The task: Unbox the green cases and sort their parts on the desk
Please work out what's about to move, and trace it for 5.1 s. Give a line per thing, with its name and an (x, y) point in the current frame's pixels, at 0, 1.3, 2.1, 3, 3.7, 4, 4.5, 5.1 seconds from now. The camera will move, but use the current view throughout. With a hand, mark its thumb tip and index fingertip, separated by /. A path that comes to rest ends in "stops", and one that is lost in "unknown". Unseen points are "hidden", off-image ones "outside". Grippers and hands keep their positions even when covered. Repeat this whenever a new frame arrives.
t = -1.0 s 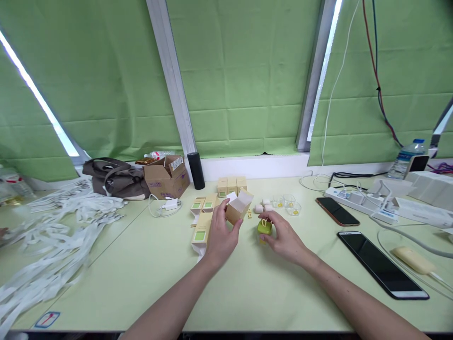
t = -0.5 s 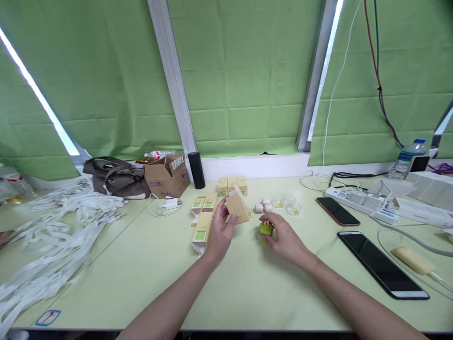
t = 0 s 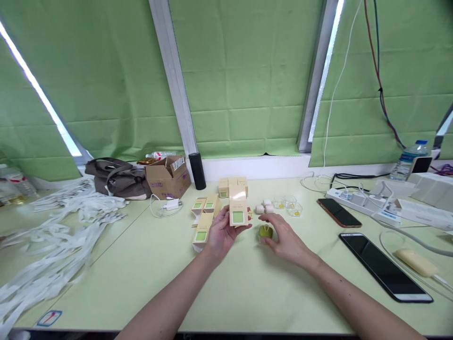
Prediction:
tan carton with green label: (239, 209) (248, 213) (250, 211) (252, 214) (252, 213) (253, 215) (256, 219) (253, 215)
left hand: (232, 213)/(237, 205) (248, 222)/(244, 205) (248, 225)/(242, 207) (252, 234)/(247, 209) (248, 225)/(246, 212) (257, 235)/(248, 212) (247, 221)/(248, 218) (239, 220)/(240, 221)
right hand: (265, 235)/(259, 220) (254, 213)/(253, 208) (252, 218)/(253, 210) (259, 209)/(257, 213) (255, 214)/(252, 215) (257, 211)/(255, 215) (259, 211)/(257, 210) (265, 212)/(263, 206)

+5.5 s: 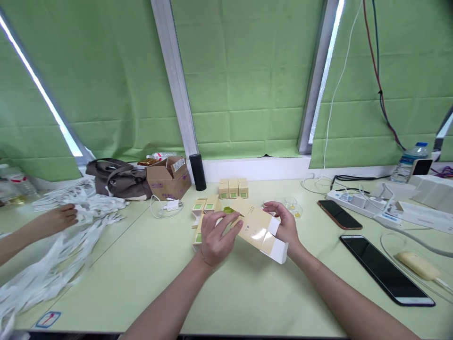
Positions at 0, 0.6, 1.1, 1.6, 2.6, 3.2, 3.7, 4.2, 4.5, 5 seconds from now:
tan carton with green label: (255, 228) (256, 209) (182, 203) (185, 233) (189, 231) stops
green case lid: (266, 234) (266, 234) (266, 234) (266, 234) (266, 234) (266, 232) (265, 222) (265, 221) (261, 221) (251, 229)
clear plastic case cup: (265, 243) (265, 243) (265, 243) (265, 243) (265, 243) (264, 241) (258, 224) (263, 227) (261, 228) (259, 229)
small yellow loop: (266, 230) (266, 230) (266, 230) (266, 230) (266, 230) (265, 228) hidden hidden hidden (245, 229)
left hand: (237, 225)/(242, 224) (238, 220)/(242, 219) (173, 209)/(168, 217) (181, 231)/(167, 245) (183, 233)/(180, 240) (209, 219)/(212, 213) (256, 220)/(259, 222) (256, 227)/(255, 219) (256, 227)/(252, 217) (263, 240)/(251, 222)
right hand: (263, 219)/(265, 206) (262, 214)/(265, 222) (265, 210)/(259, 214) (262, 211)/(258, 216) (273, 211)/(269, 212) (268, 247)/(265, 231) (264, 228)/(259, 217) (273, 227)/(262, 216) (265, 228)/(264, 211) (263, 239)/(262, 218)

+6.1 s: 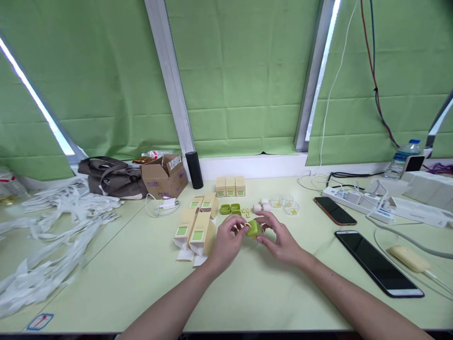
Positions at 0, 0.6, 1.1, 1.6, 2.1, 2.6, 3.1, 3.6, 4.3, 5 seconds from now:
green case lid: (253, 229) (235, 216) (237, 218) (237, 219) (237, 218) (238, 219) (237, 219) (238, 219) (257, 218) (247, 220)
clear plastic case cup: (260, 227) (258, 218) (262, 211) (279, 197) (283, 207) (283, 209) stops
white rounded insert: hidden (241, 216) (244, 217) (243, 218) (243, 217) (244, 218) (244, 218) (245, 219) (249, 217) (251, 226)
small yellow loop: (247, 227) (228, 217) (230, 217) (230, 218) (231, 217) (232, 218) (232, 218) hidden hidden hidden
left hand: (247, 226)/(247, 227) (235, 213)/(231, 215) (237, 215)/(234, 216) (237, 216)/(234, 217) (238, 215)/(235, 217) (238, 216)/(235, 218) (239, 218)/(235, 217) (241, 221)/(240, 215) (253, 227)/(248, 224) (250, 233)/(248, 215)
right hand: (258, 237)/(255, 215) (263, 226)/(262, 208) (271, 216)/(269, 217) (287, 198)/(283, 200) (287, 207)/(281, 208) (289, 210)/(282, 211) (290, 207)/(284, 200) (248, 233)/(247, 211) (251, 226)/(252, 211) (256, 215)/(252, 212)

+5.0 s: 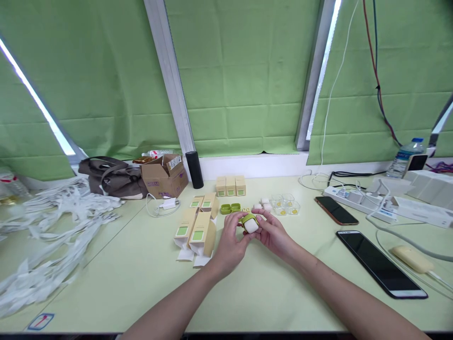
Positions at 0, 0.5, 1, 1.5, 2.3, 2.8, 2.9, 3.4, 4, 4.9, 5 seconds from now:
white rounded insert: (251, 226) (250, 222) (252, 224) (251, 225) (249, 224) (254, 215) (260, 210) (268, 205) (263, 193) (255, 200) (255, 200)
left hand: (251, 233)/(248, 215) (252, 229)/(247, 219) (250, 226)/(247, 214) (246, 225)/(249, 217) (241, 224)/(247, 218) (249, 230)/(247, 217) (249, 230)/(246, 216) (246, 226)/(242, 214) stops
right hand: (257, 215)/(253, 212) (257, 226)/(247, 212) (253, 230)/(244, 216) (253, 230)/(243, 217) (252, 227)/(244, 217) (256, 216)/(252, 211) (263, 210)/(256, 209) (270, 208)/(266, 201) (265, 199)/(263, 187) (252, 199)/(252, 196) (252, 198)/(252, 195)

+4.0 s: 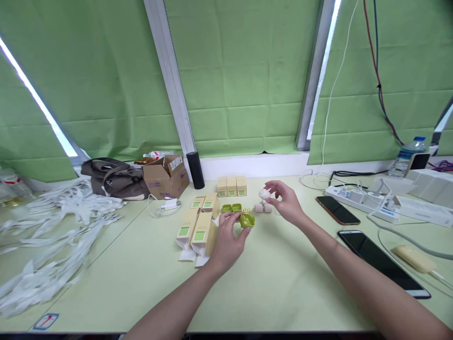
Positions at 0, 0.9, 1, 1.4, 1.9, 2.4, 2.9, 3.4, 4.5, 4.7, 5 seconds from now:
white rounded insert: (265, 194) (256, 200) stops
left hand: (247, 227)/(243, 215) (247, 228)/(243, 215) (247, 228)/(244, 215) (247, 228)/(244, 215) (246, 227)/(243, 212) (249, 224)/(244, 212) (243, 221)/(249, 237) (247, 224)/(249, 240) (245, 226)/(247, 223) (246, 225)/(247, 225) (246, 226)/(247, 228)
right hand: (266, 199)/(265, 187) (253, 199)/(253, 196) (253, 198)/(253, 196) (259, 200)/(255, 199) (263, 192)/(257, 191) (253, 236)/(253, 214) (252, 234)/(251, 217) (254, 230)/(252, 214) (253, 232)/(250, 216) stops

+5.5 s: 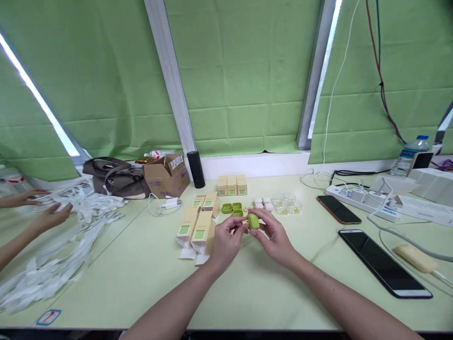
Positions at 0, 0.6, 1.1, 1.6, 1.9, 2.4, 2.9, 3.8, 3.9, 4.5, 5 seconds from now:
green case lid: (253, 222) (253, 222) (252, 221) (254, 225) (254, 226) (255, 225) (255, 224) (249, 217) (248, 216) (234, 206) (231, 207)
small yellow loop: (245, 222) hidden hidden hidden hidden hidden hidden (253, 222) (254, 220) (249, 212) (247, 214)
left hand: (248, 224)/(247, 222) (250, 226)/(249, 212) (249, 228)/(250, 213) (250, 230)/(254, 218) (251, 231)/(255, 218) (251, 231)/(254, 217) (250, 230)/(253, 217) (246, 224)/(245, 211) (245, 223)/(244, 210) (234, 209)/(230, 207) (226, 207)/(231, 212)
right hand: (253, 228)/(248, 212) (254, 229)/(255, 205) (260, 226)/(254, 216) (260, 223)/(254, 223) (261, 222)/(255, 226) (261, 223)/(256, 227) (262, 225)/(256, 228) (264, 227)/(256, 231) (265, 226)/(258, 229) (256, 212)/(253, 216) (250, 213)/(247, 215)

